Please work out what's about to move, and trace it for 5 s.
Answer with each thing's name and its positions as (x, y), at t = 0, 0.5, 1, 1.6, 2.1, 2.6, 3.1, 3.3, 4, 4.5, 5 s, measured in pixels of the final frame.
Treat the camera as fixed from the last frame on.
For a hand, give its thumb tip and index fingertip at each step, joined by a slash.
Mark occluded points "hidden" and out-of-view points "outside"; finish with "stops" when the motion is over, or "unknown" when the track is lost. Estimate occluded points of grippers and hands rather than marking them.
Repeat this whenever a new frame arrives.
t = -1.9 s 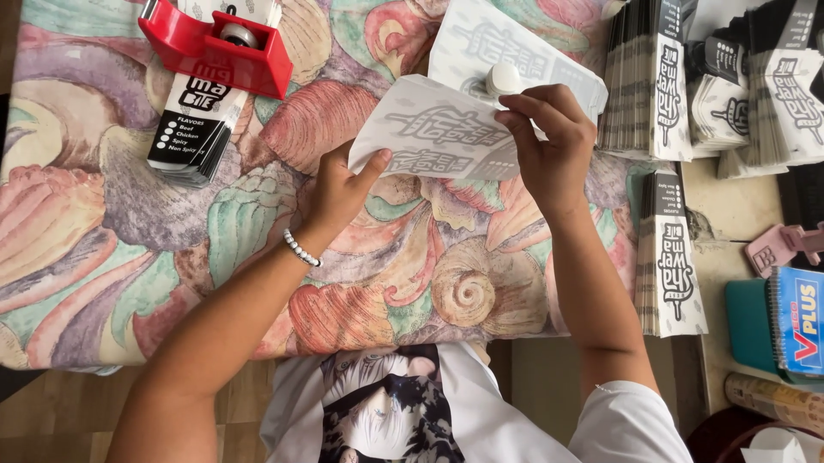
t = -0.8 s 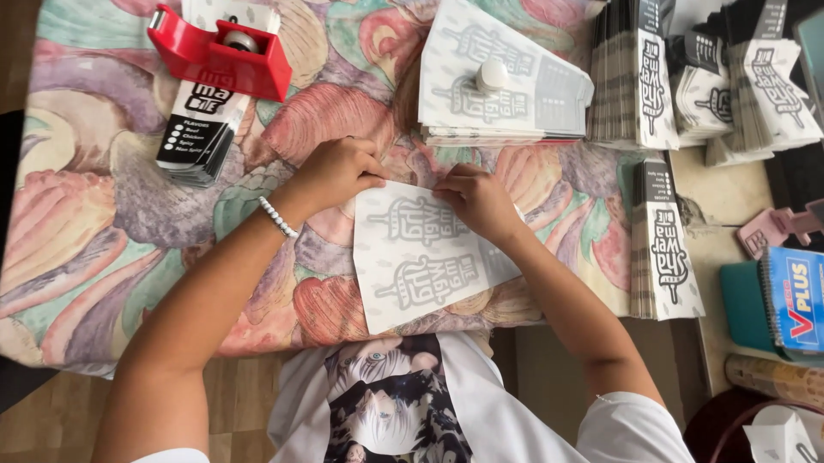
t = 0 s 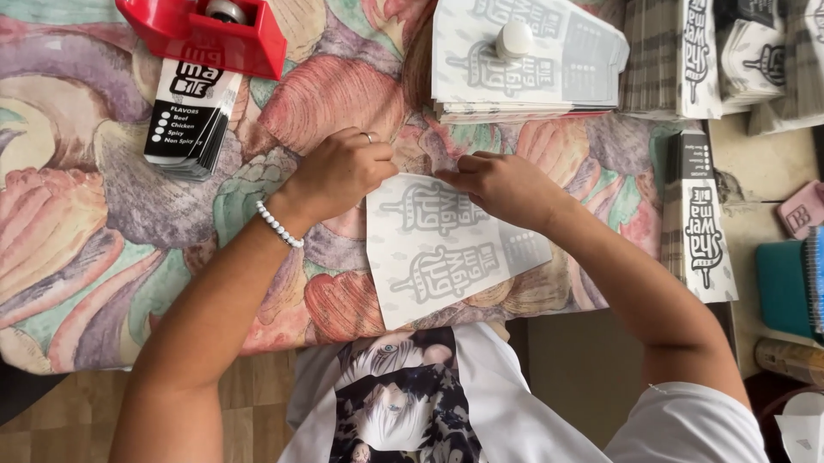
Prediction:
left hand: (380, 169)/(378, 178) (392, 172)/(389, 181) (364, 161)/(360, 171) (405, 201)/(422, 172) (402, 202)/(424, 172) (413, 201)/(441, 180) (412, 203)/(442, 183) (411, 202)/(440, 180) (402, 193)/(426, 183) (387, 197)/(410, 184) (399, 195)/(421, 183)
right hand: (466, 184)/(445, 179) (463, 186)/(438, 182) (462, 188)/(424, 178) (512, 184)/(507, 191) (513, 199)/(498, 190) (519, 201)/(483, 184) (566, 208)/(562, 211) (550, 201)/(543, 197) (472, 205)/(463, 199) (528, 207)/(520, 201) (509, 199)/(503, 203)

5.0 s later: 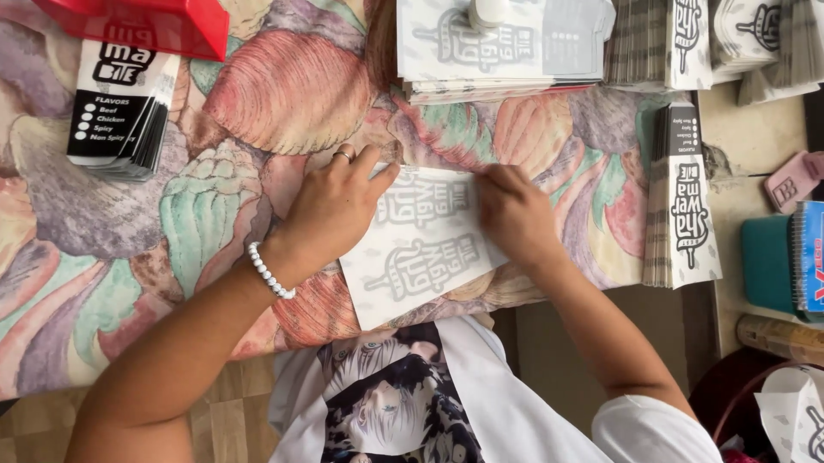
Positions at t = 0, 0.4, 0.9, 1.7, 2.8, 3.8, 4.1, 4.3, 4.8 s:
printed shawarma paper wrapper: (418, 238) (420, 239) (514, 209) (467, 229) (437, 182) (428, 188) (442, 183) (435, 190) (434, 197)
left hand: (368, 187)/(392, 173) (435, 208)/(445, 154) (457, 184)/(452, 178) (317, 191)/(358, 178) (338, 148)/(345, 150) (343, 168)/(352, 166) (353, 206)/(368, 201) (354, 219)/(366, 214) (353, 227)/(361, 226)
right hand: (487, 187)/(481, 191) (515, 192)/(507, 186) (596, 251)/(637, 155) (512, 187)/(520, 184) (435, 222)/(433, 207) (393, 259)/(389, 252) (391, 248)/(392, 233) (391, 252)/(391, 238) (400, 230)/(400, 227)

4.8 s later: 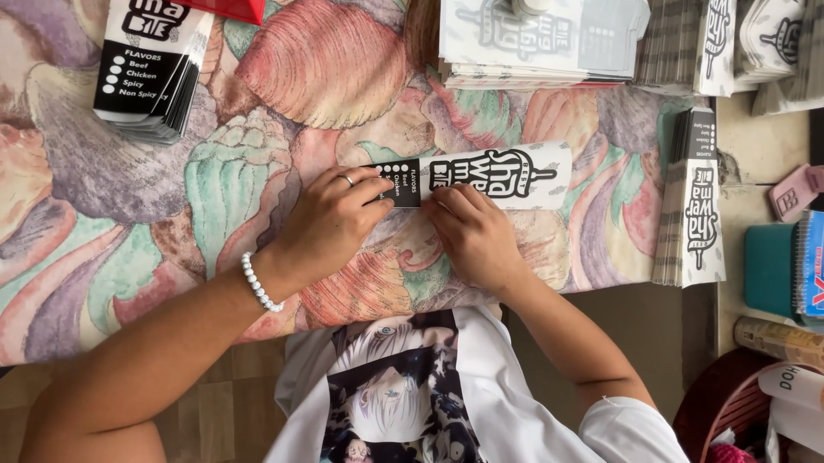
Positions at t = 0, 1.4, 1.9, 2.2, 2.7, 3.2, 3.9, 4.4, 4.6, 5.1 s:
left hand: (382, 205)/(389, 205) (379, 207)/(385, 209) (390, 204)/(390, 207) (394, 203)/(391, 208) (380, 210)/(413, 199) (375, 210)/(406, 203) stops
right hand: (430, 211)/(428, 209) (512, 214)/(506, 209) (484, 196)/(472, 186) (414, 174)/(415, 172) (553, 148)/(541, 136) (505, 211)/(494, 208) (515, 209)/(510, 205) (448, 171)/(436, 157) (528, 163)/(517, 140) (523, 225)/(514, 218)

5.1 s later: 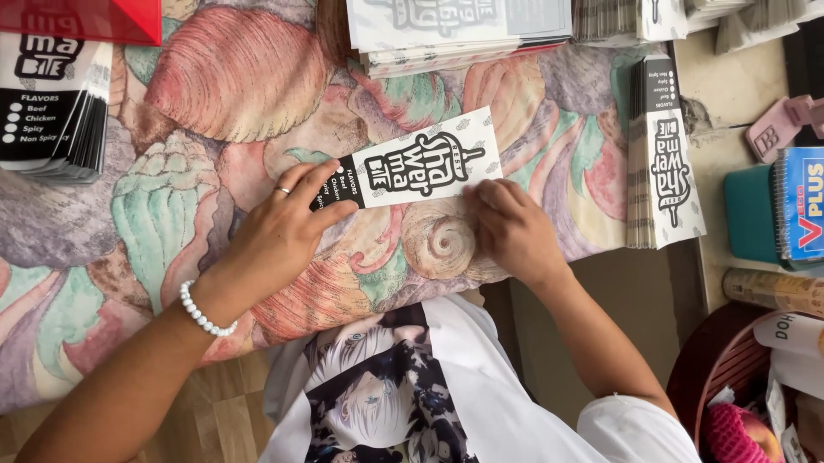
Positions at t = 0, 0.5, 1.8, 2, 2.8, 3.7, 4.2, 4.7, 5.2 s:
printed shawarma paper wrapper: (409, 165) (406, 169) (386, 194) (385, 203) (409, 207) hidden hidden hidden hidden
printed shawarma paper wrapper: hidden hidden (611, 127) (546, 151) (413, 202) (426, 139) (404, 146) (375, 150) (345, 183)
printed shawarma paper wrapper: (669, 157) (669, 157) (669, 157) (669, 157) (669, 157) (669, 157) (660, 149) (665, 148) (484, 90)
left hand: (315, 216)/(350, 210) (321, 213)/(336, 187) (285, 172)/(298, 166) (324, 229)/(309, 193) (355, 236)/(375, 162) (371, 136)/(389, 104) (391, 181)/(422, 155) (377, 175)/(412, 149) (376, 149)/(340, 53)
right hand: (475, 211)/(466, 205) (498, 205)/(493, 167) (703, 119)/(733, 97) (629, 126)/(637, 124) (636, 178)/(685, 142) (654, 156)/(677, 144) (639, 174)/(661, 164) (678, 167)/(683, 161) (536, 108)/(545, 82)

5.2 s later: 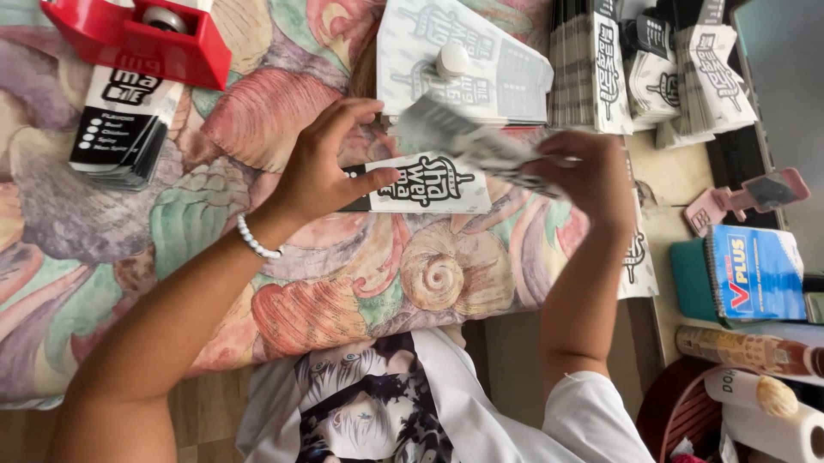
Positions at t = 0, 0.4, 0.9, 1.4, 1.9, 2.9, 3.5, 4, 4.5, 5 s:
printed shawarma paper wrapper: (409, 185) (402, 161) (402, 161) (402, 161) hidden hidden hidden hidden hidden hidden
printed shawarma paper wrapper: (487, 149) (417, 179) (427, 165) (413, 190) (406, 201) hidden hidden hidden hidden hidden
printed shawarma paper wrapper: hidden hidden hidden (577, 128) (472, 168) (418, 190) (409, 196) (396, 198) hidden hidden
printed shawarma paper wrapper: hidden (624, 220) (624, 220) (624, 220) (624, 220) (624, 220) (622, 212) (466, 163) (421, 185) (418, 169)
left hand: (401, 183)/(384, 109) (353, 168)/(365, 161) (341, 159)/(338, 134) (341, 176)/(346, 167) (362, 205)/(356, 130) (382, 191)/(396, 145) (378, 213)/(376, 152) (370, 195)/(357, 119) (351, 160)/(353, 154) (343, 163)/(332, 155)
right hand: (525, 168)/(533, 150) (459, 180)/(472, 129) (497, 142)/(508, 134) (630, 135)/(642, 114) (533, 153)/(529, 140) (506, 215)/(472, 168) (620, 231)/(610, 249) (501, 179)/(517, 165) (475, 172)/(516, 90) (474, 147)/(494, 131)

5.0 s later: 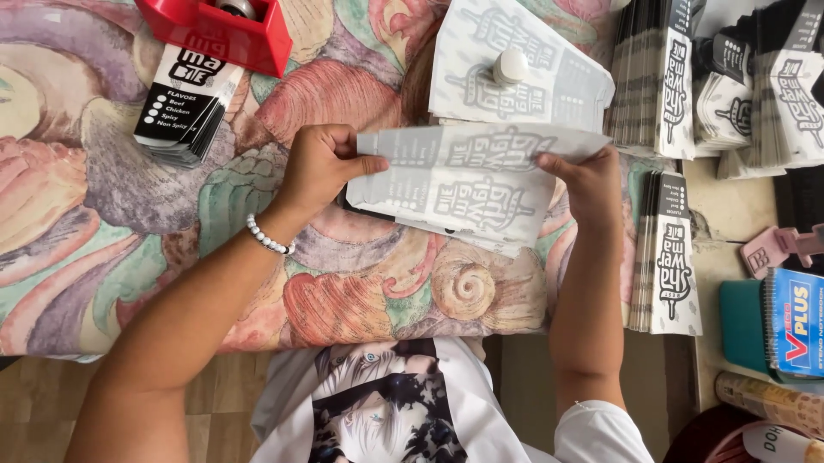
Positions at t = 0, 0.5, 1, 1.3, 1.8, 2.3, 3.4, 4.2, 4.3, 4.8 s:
printed shawarma paper wrapper: (463, 177) (438, 192) (428, 205) (437, 199) (418, 179) (383, 75) (427, 168) (436, 184) (416, 184) (440, 196)
printed shawarma paper wrapper: hidden (630, 129) (510, 180) (568, 164) (581, 191) (633, 123) (495, 179) (488, 174) (531, 165) (517, 163)
left hand: (386, 162)/(375, 153) (364, 166)/(373, 163) (366, 225)/(383, 180) (368, 206)/(372, 194) (351, 132)/(349, 130) (259, 57)/(255, 54) (346, 129)/(341, 119) (374, 145)/(360, 141) (378, 148)/(362, 136) (355, 205)/(380, 206)
right hand: (520, 159)/(543, 144) (673, 157)/(691, 133) (584, 163)/(592, 151) (651, 166)/(658, 162) (658, 179)/(668, 176) (678, 148)/(681, 151) (542, 164)/(554, 159) (575, 148)/(587, 166) (630, 148)/(653, 174) (597, 170)/(597, 166)

